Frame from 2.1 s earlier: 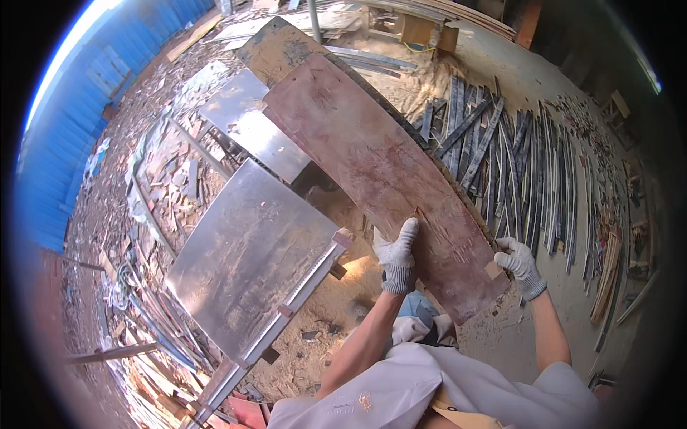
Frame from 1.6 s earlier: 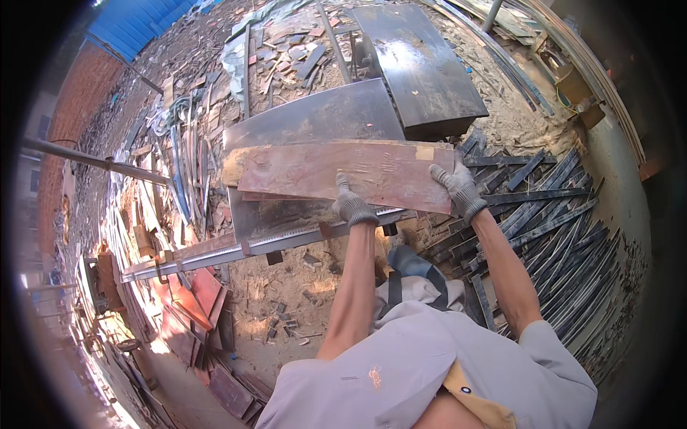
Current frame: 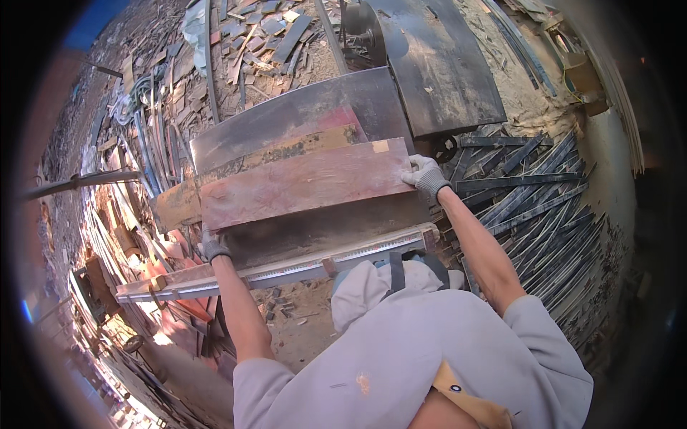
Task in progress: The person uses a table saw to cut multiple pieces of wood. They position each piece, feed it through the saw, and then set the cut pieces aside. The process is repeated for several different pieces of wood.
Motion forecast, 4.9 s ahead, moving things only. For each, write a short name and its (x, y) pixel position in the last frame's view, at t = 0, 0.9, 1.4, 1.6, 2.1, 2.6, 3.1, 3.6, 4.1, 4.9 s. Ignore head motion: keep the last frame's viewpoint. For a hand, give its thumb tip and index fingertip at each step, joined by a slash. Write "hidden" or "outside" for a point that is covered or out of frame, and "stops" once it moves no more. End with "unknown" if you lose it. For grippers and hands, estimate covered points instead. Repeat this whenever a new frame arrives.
reddish-brown plywood board: (308, 181) (390, 196) (372, 128) (365, 90) (330, 45) (362, 32) (368, 81) (364, 166) (409, 186) (381, 78)
sliding metal saw table with fence: (306, 220) (306, 220) (322, 91) (309, 57) (292, 14) outside (382, 27) (304, 155) (321, 180) (296, 78)
small reddish plywood offcut: hidden hidden hidden hidden (406, 39) (480, 105) hidden hidden hidden hidden
left hand: (205, 221)/(203, 230) (308, 234)/(289, 228) (279, 165)/(272, 159) (269, 128)/(265, 124) (255, 72)/(253, 70) (307, 60)/(304, 55) (331, 108)/(325, 102) (307, 201)/(297, 193) (360, 218)/(354, 208) (325, 104)/(322, 101)
right hand: (403, 175)/(405, 163) (476, 188)/(477, 179) (466, 130)/(466, 122) (457, 96)/(456, 85) (439, 46)/(438, 38) (487, 122)/(483, 127) (565, 248)/(560, 247) (430, 162)/(435, 146) (467, 183)/(474, 167) (451, 91)/(447, 80)

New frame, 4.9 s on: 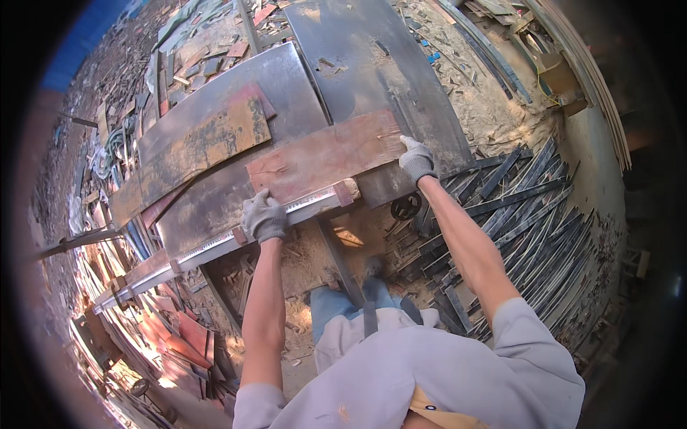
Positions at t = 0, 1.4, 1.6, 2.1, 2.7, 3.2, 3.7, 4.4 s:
reddish-brown plywood board: (325, 156) (315, 196) (330, 236) (377, 261) (372, 267) (381, 265) (386, 265) (405, 281)
sliding metal saw table with fence: (236, 172) (239, 213) (252, 245) (279, 283) stops
left hand: (268, 199)/(266, 193) (281, 234)/(269, 219) (299, 271)/(286, 257) (347, 292)/(344, 279) (339, 284)/(337, 274) (344, 293)/(338, 279) (355, 294)/(342, 283) (371, 296)/(370, 288)
right hand: (407, 153)/(403, 138) (507, 279)/(501, 280) (404, 230)/(408, 225) (367, 328)/(369, 305) (415, 261)/(413, 247) (420, 258)/(417, 247) (421, 270)/(423, 259) (443, 281)/(446, 256)

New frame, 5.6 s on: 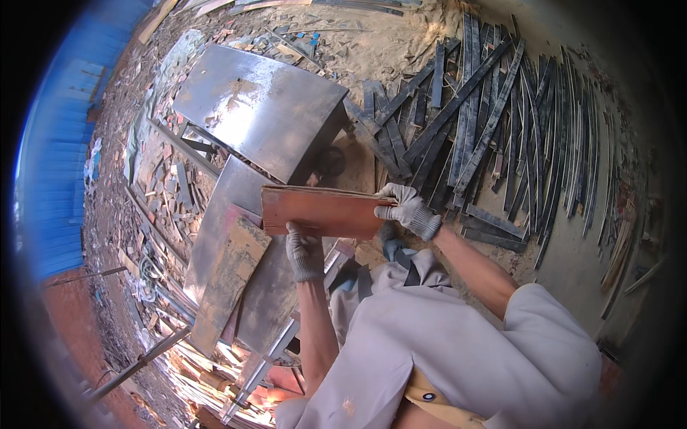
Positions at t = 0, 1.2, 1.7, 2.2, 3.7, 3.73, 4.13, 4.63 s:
reddish-brown plywood board: (325, 212) (383, 180) hidden hidden hidden hidden hidden hidden
worn yellow and black board: (229, 281) (229, 281) (229, 281) (229, 281) (237, 307) (237, 305) (238, 293) (260, 286)
dark red plywood board: (236, 214) (236, 214) (236, 214) (236, 214) (256, 214) (258, 213) (253, 213) (273, 212)
left hand: (291, 227)/(296, 218) (304, 198)/(317, 185) (290, 263)/(295, 256) (265, 333)/(269, 329) (247, 326)/(252, 328) (247, 324)/(253, 327) (225, 323)/(205, 324) (245, 300)/(234, 294)
right hand: (372, 213)/(373, 201) (419, 190)/(414, 202) (615, 218)/(612, 209) (272, 251)/(280, 242) (255, 247)/(258, 233) (254, 247)/(255, 231) (254, 240)/(252, 220) (279, 223)/(281, 212)

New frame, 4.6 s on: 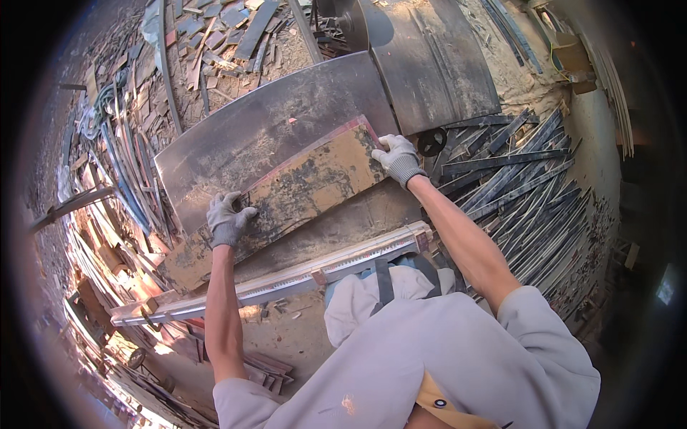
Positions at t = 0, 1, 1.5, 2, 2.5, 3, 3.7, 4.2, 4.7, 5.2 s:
worn yellow and black board: (279, 202) (332, 231) (337, 232) (338, 227) (327, 203) (290, 117) (263, 56) (264, 38) (295, 127) (293, 177)
sliding metal saw table with fence: (281, 150) (281, 150) (281, 150) (281, 150) (278, 147) (250, 78) (238, 34) (242, 21) (248, 84) (267, 117)
small yellow and black offcut: hidden hidden hidden hidden hidden hidden (377, 22) (424, 57) hidden hidden
left hand: (252, 211)/(238, 194) (320, 233)/(312, 218) (330, 229)/(321, 216) (345, 238)/(328, 219) (355, 229)/(348, 218) (314, 128)/(306, 120) (287, 50)/(283, 49) (294, 38)/(291, 35) (331, 137)/(321, 132) (339, 194)/(332, 184)
right hand: (374, 152)/(380, 141) (434, 209)/(435, 198) (443, 208)/(446, 191) (442, 207)/(443, 189) (439, 198)/(444, 171) (424, 103)/(417, 83) (397, 43)/(391, 23) (434, 70)/(428, 74) (600, 204)/(594, 203) (406, 164)/(407, 148)

